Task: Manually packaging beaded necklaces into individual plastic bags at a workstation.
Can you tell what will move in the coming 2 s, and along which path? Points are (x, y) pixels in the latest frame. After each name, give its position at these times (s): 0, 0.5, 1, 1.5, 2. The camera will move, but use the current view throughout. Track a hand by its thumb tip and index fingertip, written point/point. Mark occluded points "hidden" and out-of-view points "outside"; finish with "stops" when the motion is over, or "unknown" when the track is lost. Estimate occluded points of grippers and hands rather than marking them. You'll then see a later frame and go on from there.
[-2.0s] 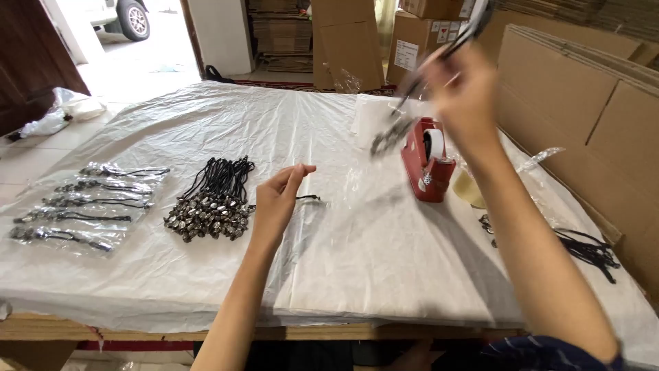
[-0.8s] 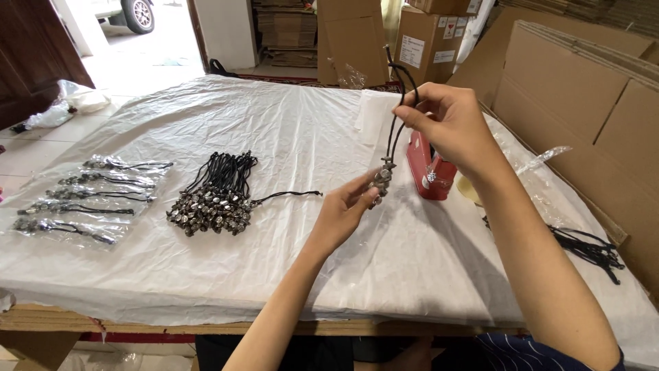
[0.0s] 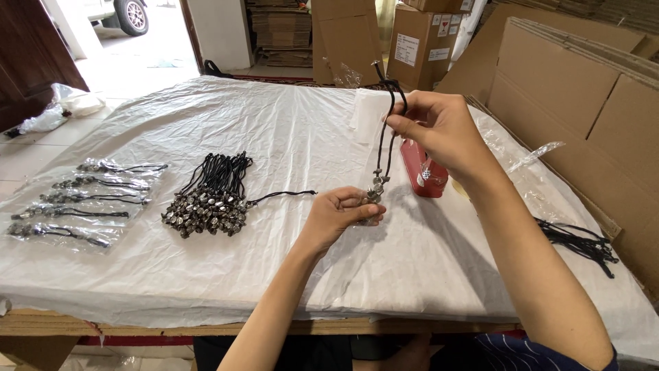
black cord necklace with metal beads: (385, 149) (413, 112) (424, 143) (395, 170) (358, 214)
narrow clear plastic bag: (381, 165) (412, 133) (423, 145) (404, 139) (361, 228)
left hand: (378, 209)/(374, 200) (365, 216)/(360, 191) (355, 217)/(357, 206) (378, 228)/(372, 195) (336, 190)/(354, 182)
right hand: (386, 121)/(390, 116) (423, 61)/(440, 36) (447, 45)/(463, 33) (420, 53)/(438, 38) (388, 281)/(384, 283)

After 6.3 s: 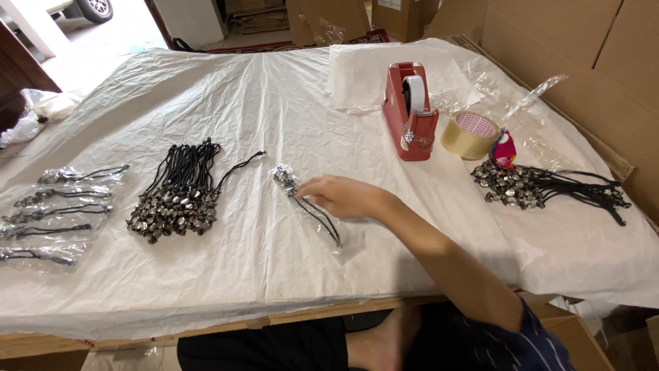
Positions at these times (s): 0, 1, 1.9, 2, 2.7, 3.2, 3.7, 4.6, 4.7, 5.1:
black cord necklace with metal beads: (307, 204) (325, 176) (326, 177) (325, 177) (328, 178) (316, 178) (322, 180) stops
narrow clear plastic bag: (317, 213) (328, 181) (329, 182) (329, 182) (329, 183) (318, 183) (324, 185) stops
right hand: (313, 200)/(298, 198) (319, 178)/(318, 165) (321, 178)/(318, 164) (320, 179)/(318, 165) (320, 174)/(316, 154) (334, 237)/(325, 216) (333, 221)/(333, 207) (341, 216)/(342, 208) (340, 215)/(343, 208) (355, 159)/(352, 155)

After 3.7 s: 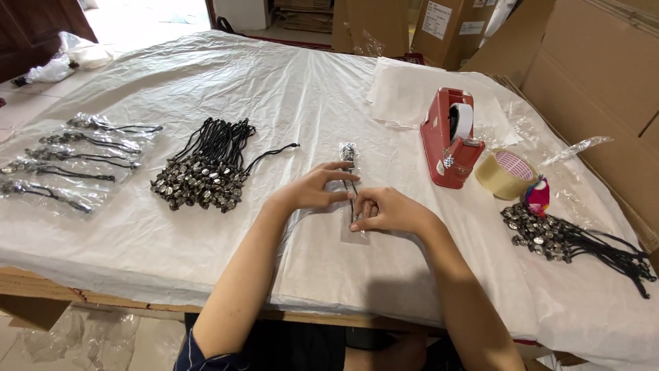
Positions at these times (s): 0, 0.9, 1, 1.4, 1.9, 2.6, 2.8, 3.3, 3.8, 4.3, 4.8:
left hand: (352, 198)/(359, 180) (350, 224)/(357, 197) (349, 224)/(353, 212) stops
right hand: (354, 230)/(356, 216) (362, 226)/(364, 219) (362, 226)/(365, 220) (390, 174)/(387, 169) (479, 132)/(481, 150) (470, 133)/(477, 138) (475, 133)/(478, 136) (476, 141)/(470, 153) (507, 133)/(470, 160) (469, 140)/(462, 150) (478, 142)/(469, 151)

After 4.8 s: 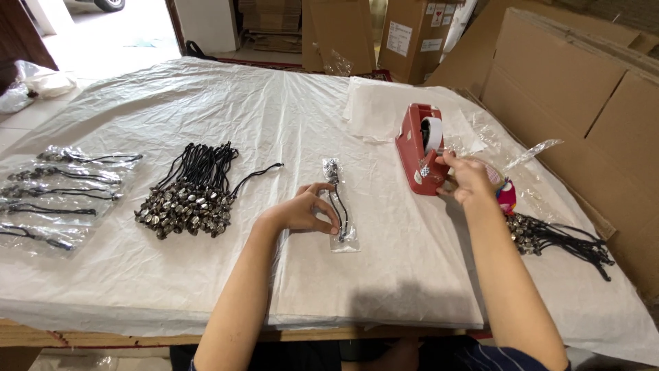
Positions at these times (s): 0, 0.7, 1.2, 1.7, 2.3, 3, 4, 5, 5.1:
small piece of clear tape: hidden hidden (440, 156) (425, 174) (347, 208) (344, 201) stops
left hand: (336, 239)/(340, 226) (339, 241)/(341, 228) (338, 241)/(341, 229) (337, 240)/(340, 228) (338, 238)/(342, 223) (343, 206)/(346, 197) (346, 199)/(345, 192) (341, 240)/(339, 228) (340, 241)/(338, 230)
right hand: (451, 151)/(444, 160) (443, 154)/(435, 161) (442, 152)/(431, 160) (429, 167)/(424, 170) (351, 235)/(346, 207) (352, 223)/(342, 204) (354, 199)/(352, 192) (350, 244)/(343, 198) (352, 240)/(346, 195)

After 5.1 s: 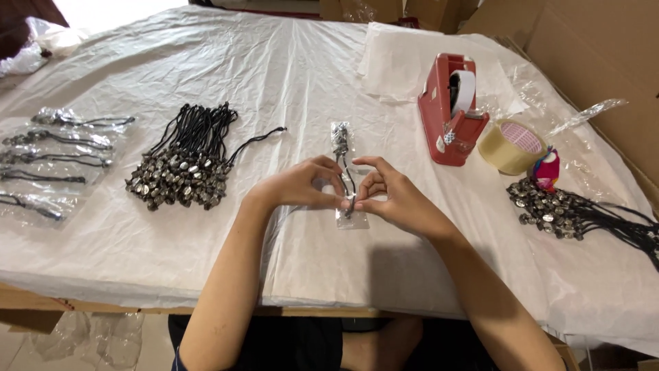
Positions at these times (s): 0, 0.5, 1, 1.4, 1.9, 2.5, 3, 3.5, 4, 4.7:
black cord necklace with metal beads: (345, 171) (345, 171) (342, 171) (342, 172) (342, 171) (345, 170) (344, 170) (345, 172) (350, 167) (310, 138)
narrow clear plastic bag: (347, 175) (346, 176) (345, 176) (344, 177) (344, 175) (347, 174) (345, 174) (349, 177) (353, 169) (314, 138)
small piece of clear tape: (351, 163) (351, 165) (345, 176) (343, 177) (345, 179) (348, 182) (348, 184) hidden hidden hidden
left hand: (344, 213)/(343, 200) (339, 215)/(342, 198) (338, 210)/(338, 195) (338, 208)/(338, 196) (346, 204)/(337, 195) (343, 203)/(340, 195) (352, 201)/(339, 195) (333, 164)/(328, 159) (338, 145)/(324, 134) (284, 111)/(288, 118)
right hand: (357, 212)/(353, 161) (355, 215)/(353, 162) (353, 189)/(353, 194) (351, 192)/(353, 196) (351, 192)/(353, 197) (352, 191)/(361, 171) (348, 196)/(356, 171) (350, 191)/(357, 177) (360, 185)/(344, 171) (364, 176)/(355, 149)

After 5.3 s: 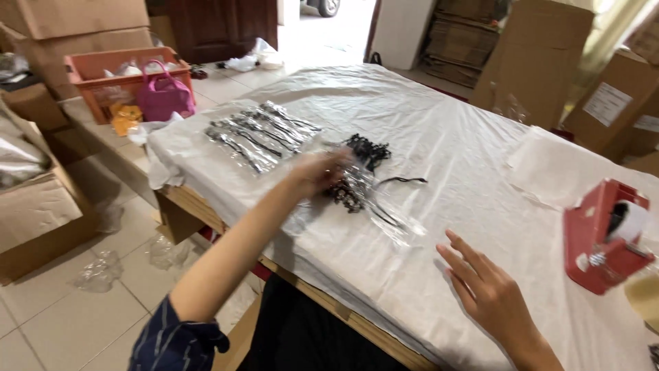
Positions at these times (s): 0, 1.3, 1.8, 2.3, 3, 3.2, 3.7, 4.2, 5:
black cord necklace with metal beads: (366, 196) (213, 154) hidden hidden hidden hidden hidden hidden hidden
narrow clear plastic bag: (373, 202) (216, 158) hidden hidden hidden hidden hidden hidden hidden
clear plastic bag with white strip: hidden hidden hidden outside outside outside outside (514, 217) (468, 213)
left hand: (347, 150)/(351, 153) (239, 131)/(222, 119) unknown
right hand: (447, 270)/(438, 249) (424, 281)/(419, 251) (494, 257)/(496, 246) outside outside outside outside (522, 238)/(519, 221) (511, 243)/(522, 221)

